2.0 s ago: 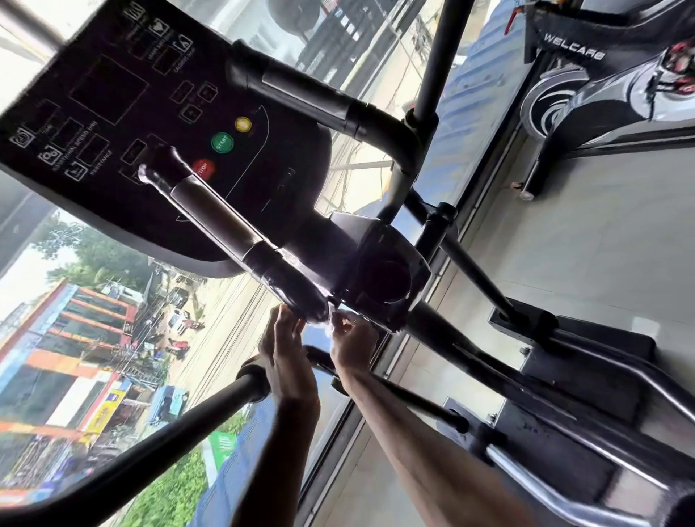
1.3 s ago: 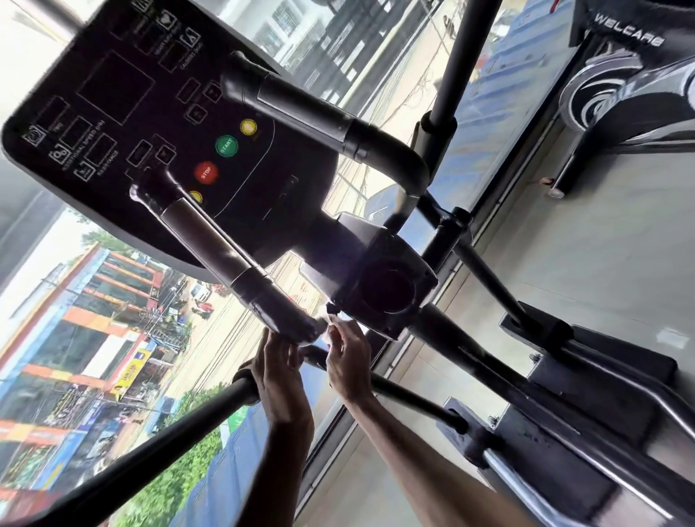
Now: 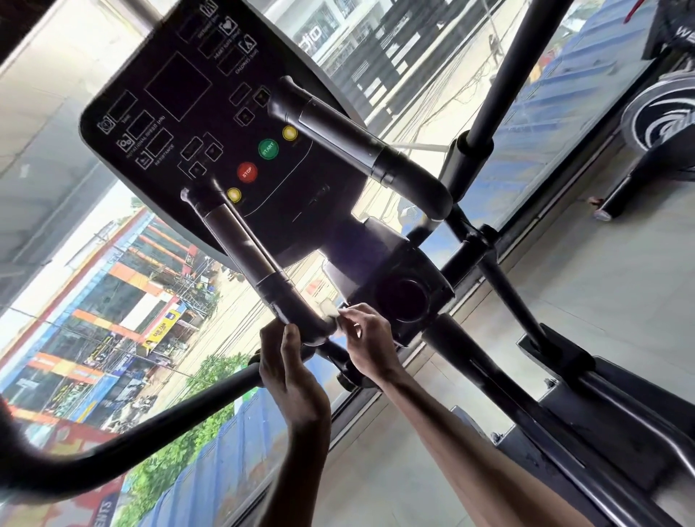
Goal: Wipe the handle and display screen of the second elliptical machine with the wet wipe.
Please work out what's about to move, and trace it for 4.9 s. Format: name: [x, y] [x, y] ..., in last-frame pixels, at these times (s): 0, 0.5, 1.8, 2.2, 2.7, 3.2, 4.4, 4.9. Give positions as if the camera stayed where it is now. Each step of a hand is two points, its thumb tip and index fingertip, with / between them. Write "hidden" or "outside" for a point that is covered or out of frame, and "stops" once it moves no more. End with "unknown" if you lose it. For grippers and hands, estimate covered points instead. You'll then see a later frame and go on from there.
white wet wipe: [339, 319] [329, 312] [259, 299] [267, 343] [271, 349] [286, 340] [288, 340] [311, 327]
left hand: [291, 329]/[306, 326] [289, 332]/[305, 330] [258, 332]/[288, 327] [295, 352]/[306, 331] [302, 370]/[311, 333] [314, 370]/[313, 335] [290, 358]/[290, 338] [309, 340]/[310, 330]
right hand: [339, 316]/[335, 312] [328, 314]/[323, 307] [286, 300]/[263, 293] [261, 328]/[279, 331] [274, 347]/[295, 345] [290, 355]/[310, 348] [344, 342]/[337, 342] [320, 346]/[331, 329]

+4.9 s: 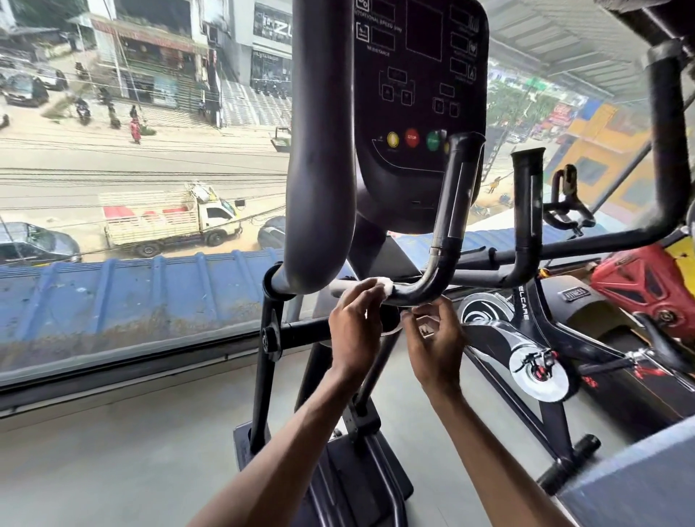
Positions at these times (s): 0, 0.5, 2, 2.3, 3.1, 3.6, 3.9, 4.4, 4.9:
white wet wipe: [384, 287] [341, 285] [357, 279] [346, 278] [378, 278] [408, 287] [403, 287] [430, 267] [444, 223]
left hand: [375, 294]/[378, 288] [338, 292]/[340, 283] [351, 290]/[360, 278] [337, 289]/[350, 275] [366, 283]/[374, 274] [398, 302]/[399, 288] [396, 299]/[396, 287] [427, 274]/[427, 266] [439, 233]/[439, 227]
right hand: [407, 308]/[416, 302] [407, 301]/[416, 304] [407, 304]/[416, 311] [407, 305]/[416, 309] [406, 306]/[417, 301] [432, 305]/[418, 307] [441, 304]/[423, 317] [443, 302]/[415, 300] [447, 302]/[420, 314]

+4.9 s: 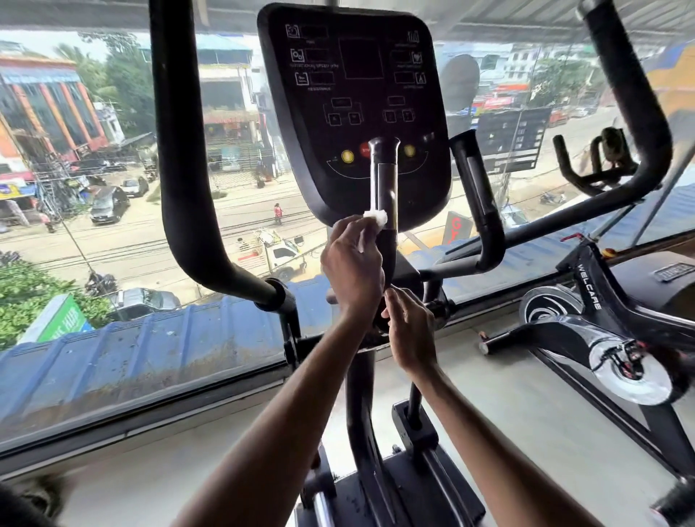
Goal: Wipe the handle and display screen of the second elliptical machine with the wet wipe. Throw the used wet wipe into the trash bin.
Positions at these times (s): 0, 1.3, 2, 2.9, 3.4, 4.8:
white wet wipe: [376, 218] [574, 498] hidden hidden hidden hidden
left hand: [372, 228]/[373, 223] [602, 503]/[601, 507] unknown
right hand: [394, 289]/[379, 305] [592, 496]/[595, 498] unknown

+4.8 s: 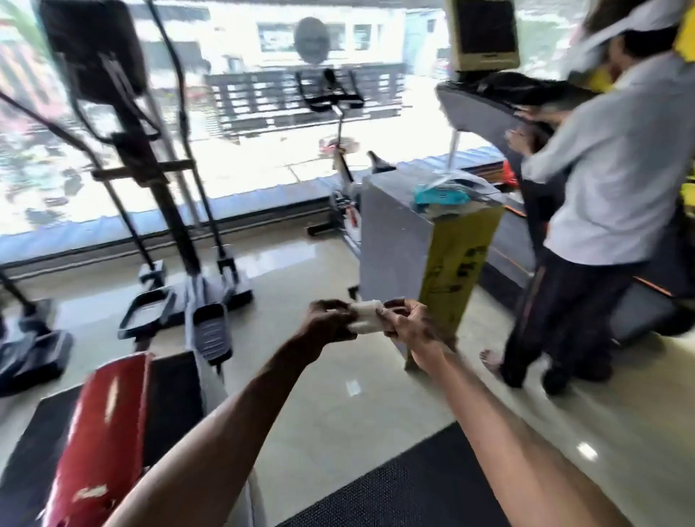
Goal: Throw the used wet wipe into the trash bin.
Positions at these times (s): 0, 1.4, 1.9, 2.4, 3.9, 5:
white wet wipe: [367, 316] [190, 121] [149, 85] [111, 56] [109, 57] [121, 74]
left hand: [353, 320]/[354, 315] [190, 117]/[191, 118] [144, 87]/[145, 91] [120, 87]/[128, 87] stops
right hand: [377, 312]/[383, 310] [194, 124]/[195, 123] [152, 85]/[153, 85] [116, 58]/[115, 58] [113, 58]/[113, 57] [126, 76]/[125, 73]

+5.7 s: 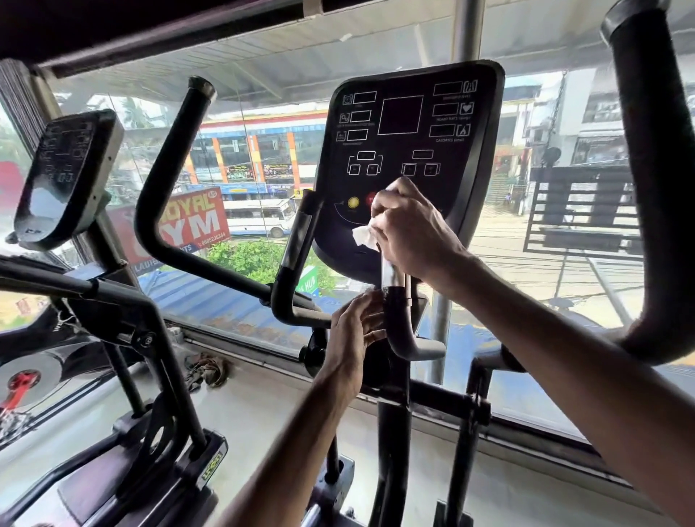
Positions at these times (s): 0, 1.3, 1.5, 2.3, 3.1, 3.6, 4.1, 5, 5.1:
white wet wipe: [366, 236] [379, 346] [385, 338] [416, 359] [426, 360] [431, 359] [453, 354] [413, 329] [411, 327]
left hand: [372, 300]/[394, 298] [381, 296]/[396, 303] [384, 305]/[395, 308] [408, 307]/[403, 302] [406, 320]/[404, 324] [405, 320]/[402, 328] [406, 322]/[403, 332] [402, 327]/[407, 331] [400, 326]/[406, 331]
right hand: [374, 232]/[383, 239] [403, 352]/[400, 350] [400, 348]/[401, 349] [421, 355]/[418, 358] [426, 356]/[425, 359] [429, 358]/[431, 358] [441, 359]/[444, 356] [423, 344]/[418, 340] [421, 348]/[415, 343]

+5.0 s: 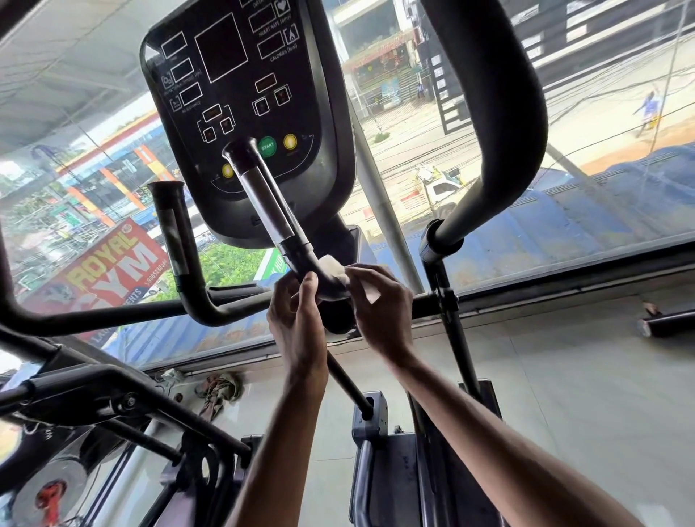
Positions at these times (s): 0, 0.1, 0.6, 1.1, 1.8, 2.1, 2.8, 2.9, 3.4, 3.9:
white wet wipe: [332, 268] [328, 268] [364, 260] [373, 261] [388, 265] [364, 264] [351, 274] [369, 261] [343, 275] [319, 268]
left hand: [311, 274]/[320, 275] [310, 274]/[320, 275] [317, 280]/[312, 277] [334, 274]/[317, 275] [336, 270]/[318, 273] [334, 273]/[316, 279] [331, 278]/[318, 279] [331, 278]/[318, 279] [317, 283]/[317, 279] [305, 290]/[318, 274]
right hand: [347, 277]/[342, 276] [346, 282]/[339, 280] [369, 271]/[364, 269] [384, 268]/[379, 265] [385, 267]/[383, 273] [380, 267]/[374, 269] [372, 270]/[363, 267] [381, 263]/[374, 268] [362, 279]/[355, 269] [330, 274]/[325, 269]

